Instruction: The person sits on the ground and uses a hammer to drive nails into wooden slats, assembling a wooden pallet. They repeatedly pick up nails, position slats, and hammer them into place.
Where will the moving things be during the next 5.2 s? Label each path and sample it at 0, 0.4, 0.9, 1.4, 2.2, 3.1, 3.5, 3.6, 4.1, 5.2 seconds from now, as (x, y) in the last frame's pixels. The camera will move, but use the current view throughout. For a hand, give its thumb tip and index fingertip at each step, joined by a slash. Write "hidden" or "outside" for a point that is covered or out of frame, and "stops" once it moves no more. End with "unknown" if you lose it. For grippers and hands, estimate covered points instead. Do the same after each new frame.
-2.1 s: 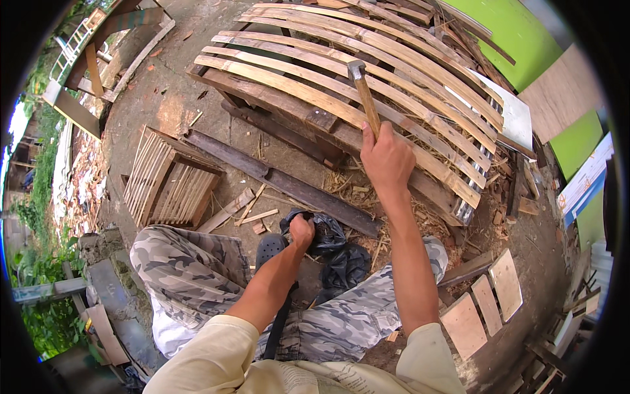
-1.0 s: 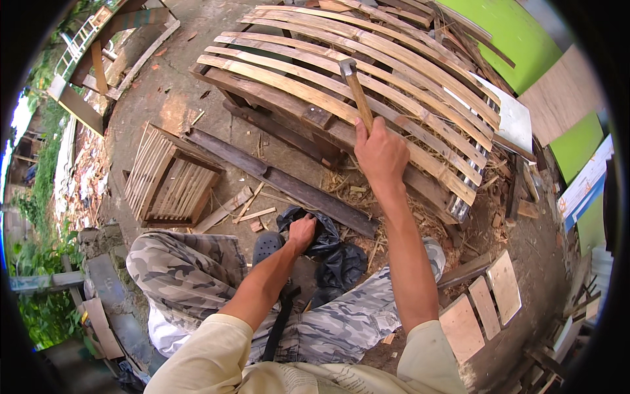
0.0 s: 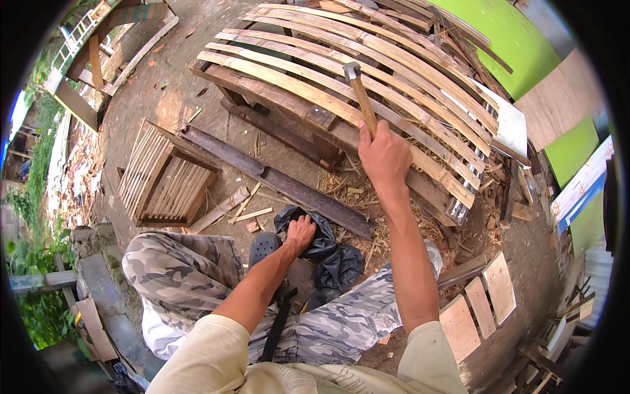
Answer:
wooden-handled claw hammer: (362, 98) (361, 97) (361, 99) (373, 99) (256, 46) (254, 49) (256, 50) (255, 51) (256, 50) (230, 31)
small metal nail: hidden hidden (289, 200) (279, 145) (209, 41) (215, 48) (218, 43) (220, 43) (225, 45) (228, 46)
left hand: (310, 231)/(310, 228) (307, 226)/(305, 224) (289, 199)/(289, 198) (273, 129)/(270, 129) (210, 41)/(210, 44) (218, 46)/(216, 51) (217, 42)/(219, 42) (219, 42)/(222, 43) (225, 45)/(226, 45) (228, 47)/(228, 44)
right hand: (362, 123)/(377, 138) (362, 123)/(378, 139) (364, 123)/(378, 137) (371, 122)/(385, 140) (252, 60)/(271, 61) (251, 68)/(267, 61) (253, 67)/(268, 59) (254, 68)/(270, 60) (252, 68)/(271, 58) (229, 45)/(244, 45)

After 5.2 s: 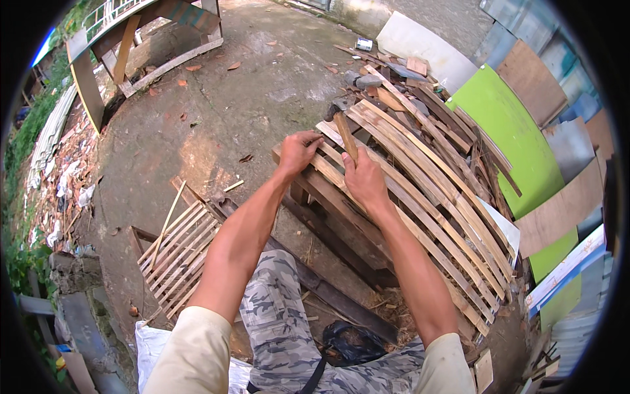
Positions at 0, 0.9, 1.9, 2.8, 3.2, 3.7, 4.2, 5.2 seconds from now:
wooden-handled claw hammer: (345, 135) (343, 136) (344, 128) (356, 143) (359, 143) (357, 142) (340, 138) (347, 102)
left hand: (321, 141)/(320, 135) (320, 143)/(321, 136) (321, 143)/(321, 137) (312, 132)/(306, 129) stops
right hand: (343, 156)/(355, 160) (342, 158)/(353, 161) (344, 148)/(354, 158) (351, 156)/(356, 169) (350, 156)/(352, 170) (350, 155)/(349, 170) (342, 147)/(352, 155) (344, 117)/(354, 133)

